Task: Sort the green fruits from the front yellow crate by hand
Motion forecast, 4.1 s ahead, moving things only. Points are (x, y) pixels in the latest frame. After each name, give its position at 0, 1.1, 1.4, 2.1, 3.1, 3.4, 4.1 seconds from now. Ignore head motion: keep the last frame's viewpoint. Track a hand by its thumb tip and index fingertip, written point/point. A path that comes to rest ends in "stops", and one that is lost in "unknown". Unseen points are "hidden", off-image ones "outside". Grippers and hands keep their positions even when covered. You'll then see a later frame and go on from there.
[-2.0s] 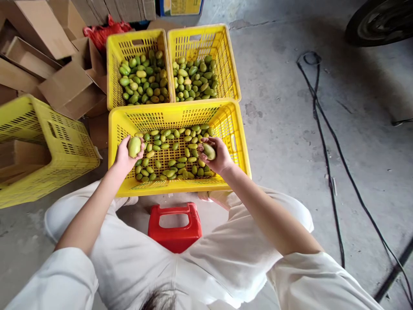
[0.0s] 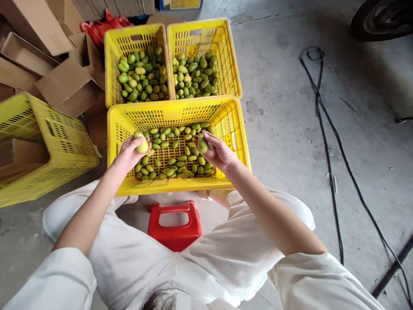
yellow-green mango: (141, 143) (134, 147) (138, 148) (135, 152) (154, 157) (147, 157) (131, 164)
green mango: (202, 145) (212, 147) (210, 151) (213, 143) (202, 163) (193, 160) hidden
left hand: (146, 137)/(141, 137) (143, 134)/(137, 137) (142, 130)/(144, 141) (136, 136)/(139, 143) (159, 151)/(159, 151) (151, 151)/(152, 152) (133, 157)/(129, 156)
right hand: (201, 135)/(205, 132) (201, 130)/(210, 137) (201, 129)/(204, 142) (207, 123)/(208, 139) (189, 147)/(191, 156) (196, 154)/(200, 150) (177, 154)/(177, 149)

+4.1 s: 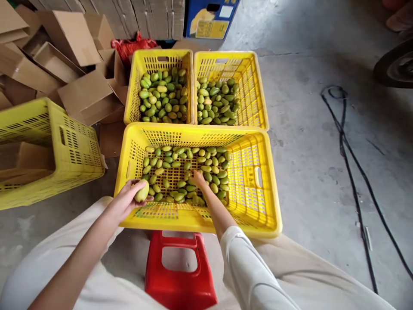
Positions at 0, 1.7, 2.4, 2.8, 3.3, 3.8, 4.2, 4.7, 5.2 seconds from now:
small yellowish mango: hidden hidden hidden (159, 183) (156, 203) (160, 199) (172, 182) (164, 191) (163, 181)
plump pale green mango: hidden hidden hidden (212, 190) (236, 207) (245, 207) (226, 187) (232, 194) (231, 183)
left hand: (146, 183)/(141, 181) (162, 179)/(165, 175) (168, 192)/(164, 188) (170, 181)/(163, 182) (158, 191)/(158, 190) (178, 186)/(172, 186) (171, 172)/(171, 170) (176, 173)/(174, 178) (178, 177)/(168, 172)
right hand: (188, 176)/(189, 171) (209, 193)/(210, 180) unknown

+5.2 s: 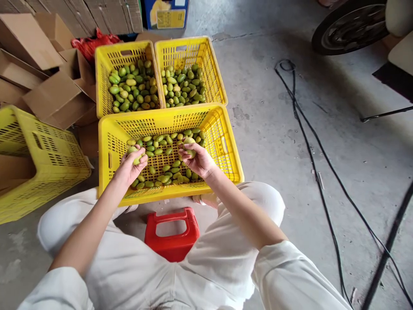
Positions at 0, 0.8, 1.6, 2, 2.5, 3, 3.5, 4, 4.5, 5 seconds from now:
small yellowish mango: (134, 156) (133, 162) (136, 156) (136, 152) (132, 161) (147, 154) (135, 154) (128, 158) (130, 151) (131, 158)
plump pale green mango: (190, 147) (195, 151) (194, 153) (193, 148) (195, 152) (189, 144) (196, 153) (193, 152) (197, 139) (202, 145)
left hand: (146, 150)/(139, 149) (143, 147)/(134, 154) (144, 148)/(136, 148) (134, 143)/(137, 143) (141, 143)/(133, 149) (150, 152)/(148, 145) (140, 141)/(140, 149) (135, 142)/(127, 145) (126, 139)/(127, 143) (141, 145)/(134, 148)
right hand: (181, 145)/(185, 140) (185, 135)/(190, 140) (183, 139)/(188, 142) (193, 138)/(190, 137) (183, 140)/(190, 142) (190, 132)/(188, 135) (189, 138)/(191, 143) (183, 141)/(188, 140) (198, 127)/(194, 127) (197, 129)/(197, 133)

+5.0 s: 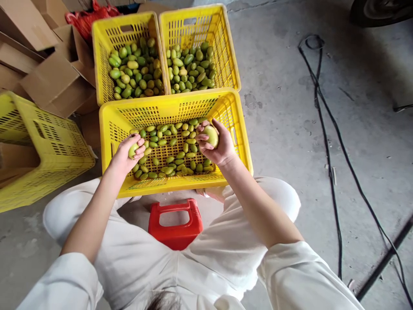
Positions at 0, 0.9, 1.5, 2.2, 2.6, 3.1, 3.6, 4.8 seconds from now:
small yellowish mango: (134, 150) (136, 141) (135, 147) (136, 151) (143, 143) (139, 151) (145, 147) (141, 146)
plump pale green mango: (210, 137) (203, 130) (197, 137) (200, 144) (199, 132) (205, 139) (207, 136) (197, 139)
left hand: (144, 135)/(137, 139) (133, 129)/(139, 132) (143, 128)/(140, 140) (149, 137)/(142, 142) (144, 133)/(143, 136) (150, 134)/(146, 144) (148, 139)/(145, 139) (143, 132)/(147, 138)
right hand: (207, 118)/(206, 123) (204, 115)/(202, 119) (191, 127)/(197, 126) (188, 131)/(196, 132) (201, 118)/(199, 121) (195, 127)/(203, 130) (200, 119)/(204, 120) (191, 124)/(190, 129)

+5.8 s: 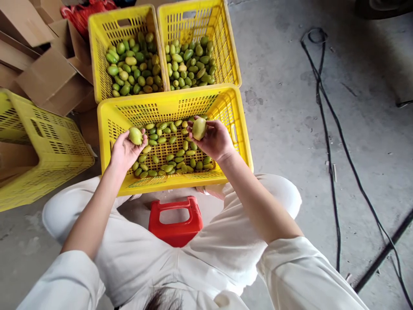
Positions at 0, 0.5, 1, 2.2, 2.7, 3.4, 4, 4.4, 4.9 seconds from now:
small yellowish mango: (136, 136) (140, 147) (140, 143) (139, 143) (139, 151) (138, 149) (137, 139) (139, 147) (143, 147)
plump pale green mango: (199, 128) (196, 145) (205, 135) (202, 134) (202, 140) (205, 132) (203, 123) (202, 139) (206, 133)
left hand: (132, 125)/(134, 128) (150, 136)/(146, 138) (148, 134)/(140, 133) (144, 132)/(141, 134) (150, 131)/(141, 142) (148, 136)/(141, 138) (134, 126)/(136, 131) (152, 137)/(144, 140) (151, 139)/(142, 139)
right hand: (200, 116)/(197, 118) (185, 123)/(188, 136) (197, 116)/(200, 122) (197, 114)/(195, 126) (189, 129)/(196, 127) (204, 110)/(197, 121) (206, 109)/(203, 114) (195, 118)/(196, 129) (199, 115)/(202, 121)

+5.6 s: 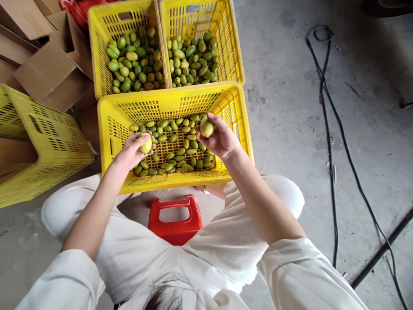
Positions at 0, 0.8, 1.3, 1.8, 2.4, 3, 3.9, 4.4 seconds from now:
small yellowish mango: (145, 143) (135, 140) (134, 134) (132, 141) (135, 144) (140, 141) (143, 144) (130, 147)
plump pale green mango: (206, 127) (204, 124) (206, 127) (207, 139) (211, 128) (204, 122) (187, 158) (150, 93)
left hand: (153, 136)/(148, 135) (146, 129)/(140, 133) (127, 120)/(133, 126) (147, 130)/(137, 129) (148, 132)/(139, 135) (149, 132)/(141, 134) (158, 144)/(148, 143) (141, 135)/(134, 137)
right hand: (203, 114)/(206, 118) (205, 112)/(204, 116) (207, 111)/(207, 117) (195, 119)/(202, 124) (204, 109)/(202, 118) (202, 112)/(200, 110) (179, 150)/(185, 148) (159, 84)/(153, 88)

